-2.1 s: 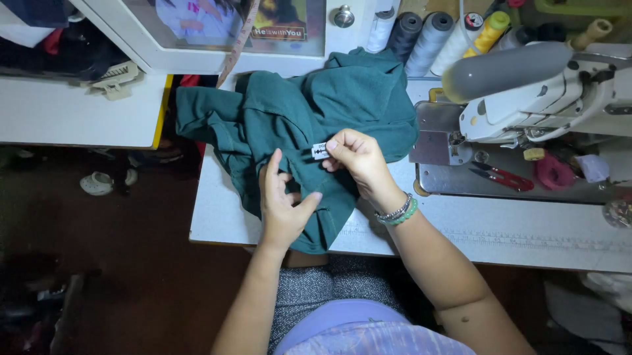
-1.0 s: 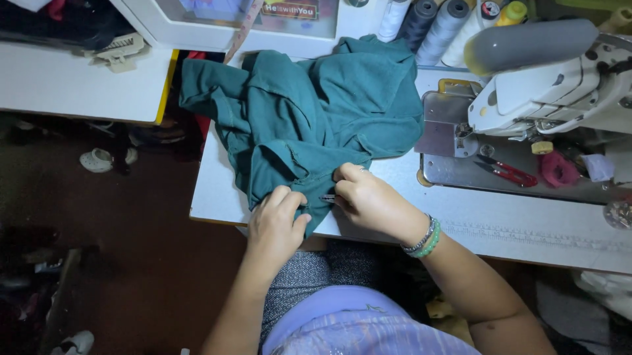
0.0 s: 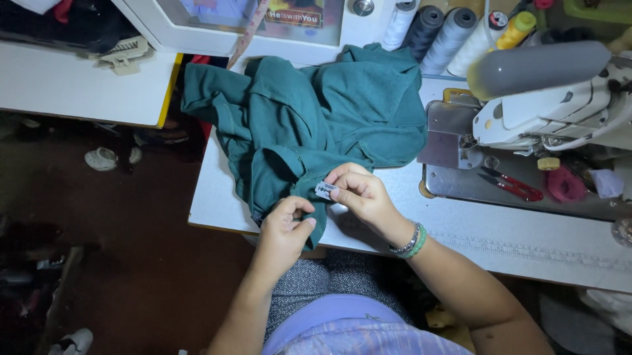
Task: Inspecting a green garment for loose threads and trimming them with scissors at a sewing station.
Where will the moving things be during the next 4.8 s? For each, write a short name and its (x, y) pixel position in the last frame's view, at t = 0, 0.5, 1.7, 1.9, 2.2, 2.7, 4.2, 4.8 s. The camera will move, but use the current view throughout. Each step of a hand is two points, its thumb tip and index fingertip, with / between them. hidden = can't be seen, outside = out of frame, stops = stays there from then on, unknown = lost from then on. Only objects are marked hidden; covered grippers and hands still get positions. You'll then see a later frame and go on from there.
razor blade: (325, 190) (321, 197) (321, 201) (319, 200) (317, 200) (317, 202) (356, 185) (375, 167)
left hand: (312, 221)/(312, 212) (314, 220)/(307, 186) (315, 223)/(307, 182) (313, 224)/(305, 182) (315, 224)/(304, 179) (314, 226)/(302, 177) (296, 143)/(308, 150) (290, 145)/(311, 146)
right hand: (329, 191)/(335, 200) (326, 196)/(333, 206) (322, 201)/(331, 208) (321, 201)/(329, 208) (320, 200)/(326, 206) (320, 203)/(329, 209) (364, 186)/(364, 194) (384, 167)/(384, 175)

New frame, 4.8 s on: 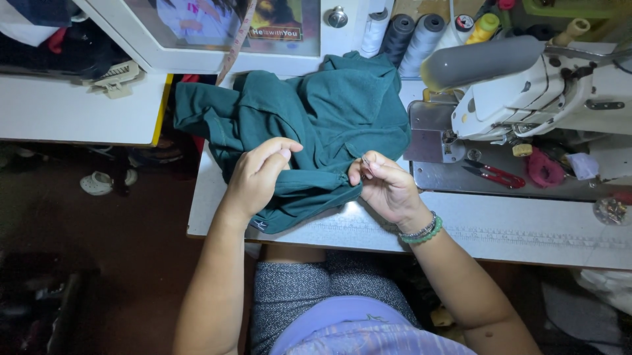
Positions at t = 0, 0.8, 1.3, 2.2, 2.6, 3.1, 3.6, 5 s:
razor blade: (363, 167) (344, 196) (328, 209) (312, 203) (305, 207) (306, 210) (307, 212) (312, 202)
left hand: (281, 151)/(301, 150) (310, 225)/(308, 216) (321, 240)/(316, 233) (301, 223)/(290, 186) (304, 225)/(291, 186) (304, 228)/(290, 186) (305, 230)/(290, 186) (289, 224)/(295, 237)
right hand: (372, 166)/(373, 174) (352, 201)/(349, 206) (334, 213)/(340, 219) (319, 205)/(324, 211) (312, 209)/(317, 214) (314, 212)/(320, 218) (314, 213)/(321, 218) (320, 204)/(328, 211)

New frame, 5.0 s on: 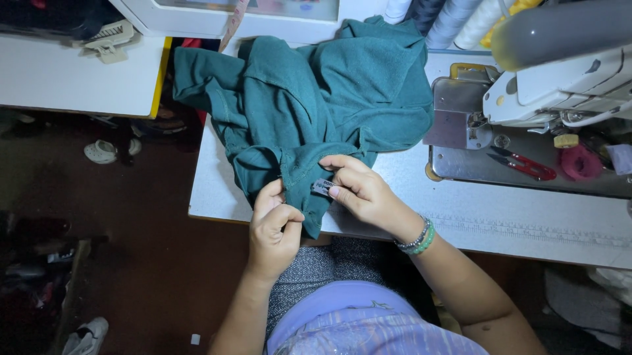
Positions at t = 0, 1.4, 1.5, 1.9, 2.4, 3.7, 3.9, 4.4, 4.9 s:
dark green garment: (301, 110) (301, 112) (302, 112) (311, 109) (282, 132) (297, 93) (303, 93) (301, 91) (300, 102)
razor blade: (322, 187) (333, 252) (337, 252) hidden hidden (449, 205) stops
left hand: (296, 210)/(301, 224) (307, 220)/(305, 191) (310, 215)/(305, 191) (304, 205)/(297, 172) (149, 271)/(109, 226) (196, 106)/(160, 32) (335, 175)/(345, 157) (287, 126)/(255, 84) (312, 91)/(327, 71)
right hand: (330, 189)/(338, 196) (338, 252)/(353, 251) (341, 252)/(354, 253) (456, 202)/(459, 202) (439, 194)/(436, 166) (379, 215)/(374, 213) (369, 220)/(360, 208) (372, 147)/(376, 143) (400, 174)/(396, 169)

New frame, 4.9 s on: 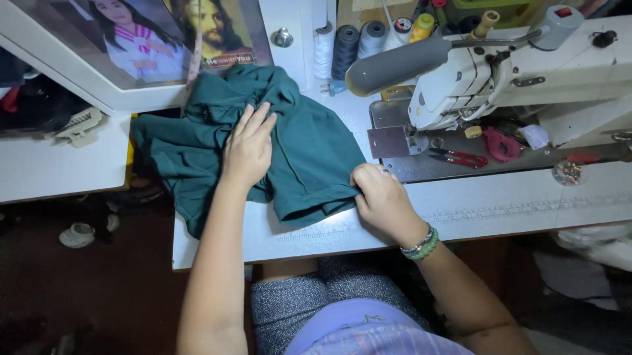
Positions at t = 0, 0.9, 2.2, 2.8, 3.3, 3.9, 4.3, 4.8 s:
dark green garment: (252, 148) (251, 157) (244, 153) (241, 151) (239, 155) (231, 150) (250, 156) (249, 155)
razor blade: (403, 208) (403, 208) hidden (402, 244) (323, 164) (324, 170) (324, 174) (324, 177)
left hand: (267, 137)/(275, 118) (231, 222)/(238, 204) (278, 228)/(267, 215) (280, 224)/(244, 204) (273, 221)/(246, 150) (269, 220)/(217, 147) (296, 226)/(269, 181) (276, 224)/(273, 214)
right hand: (358, 191)/(353, 187) (351, 209)/(336, 202) (398, 223)/(395, 209) (413, 247)/(402, 240) (327, 154)/(325, 161) (354, 146)/(354, 147) (359, 195)/(354, 199) (327, 178)/(328, 176)

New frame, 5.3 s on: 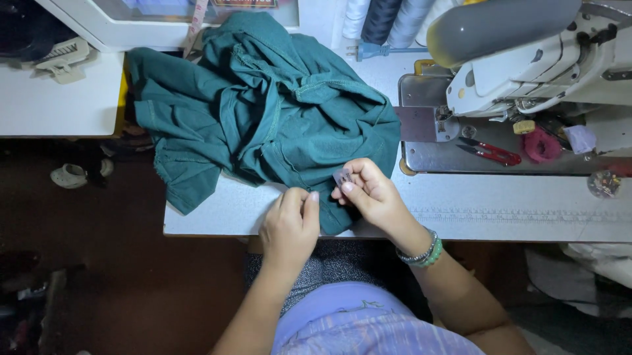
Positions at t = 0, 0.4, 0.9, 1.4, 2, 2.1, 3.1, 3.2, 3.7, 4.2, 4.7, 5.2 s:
razor blade: (341, 177) (327, 167) (337, 163) (332, 184) (336, 184) (332, 192) (325, 202) (326, 202) (336, 195) (326, 205) (338, 197) (324, 190)
left hand: (315, 196)/(309, 202) (314, 192)/(305, 203) (302, 198)/(307, 202) (306, 199)/(308, 203) (310, 201)/(311, 205) (312, 204)/(314, 207) (314, 208)/(314, 208) (314, 207)/(314, 207) (310, 211)/(309, 209) (309, 213)/(309, 211) (314, 207)/(304, 207) (311, 214)/(304, 213)
right hand: (343, 184)/(341, 176) (327, 170)/(326, 169) (335, 168)/(330, 166) (328, 187)/(329, 189) (337, 187)/(343, 197) (334, 193)/(341, 203) (326, 208)/(332, 214) (326, 208)/(334, 214) (340, 195)/(350, 205) (327, 209)/(335, 213) (340, 198)/(338, 202) (318, 197)/(321, 197)

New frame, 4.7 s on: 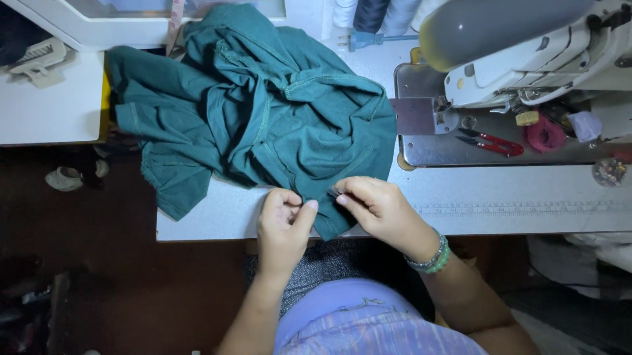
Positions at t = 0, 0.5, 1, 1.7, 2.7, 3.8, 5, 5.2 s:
razor blade: (335, 193) (320, 186) (320, 203) (318, 206) (318, 206) (335, 218) (317, 207) (311, 204)
left hand: (311, 204)/(301, 204) (308, 210)/(301, 211) (310, 211)/(303, 210) (311, 212)/(306, 210) (306, 215)/(301, 212) (284, 220)/(276, 197) (290, 214)/(284, 221) (288, 212)/(286, 218)
right hand: (337, 194)/(335, 198) (315, 193)/(318, 193) (319, 207)/(328, 217) (316, 210)/(328, 220) (316, 209)/(328, 222) (336, 223)/(344, 232) (316, 215)/(325, 225) (310, 210)/(321, 219)

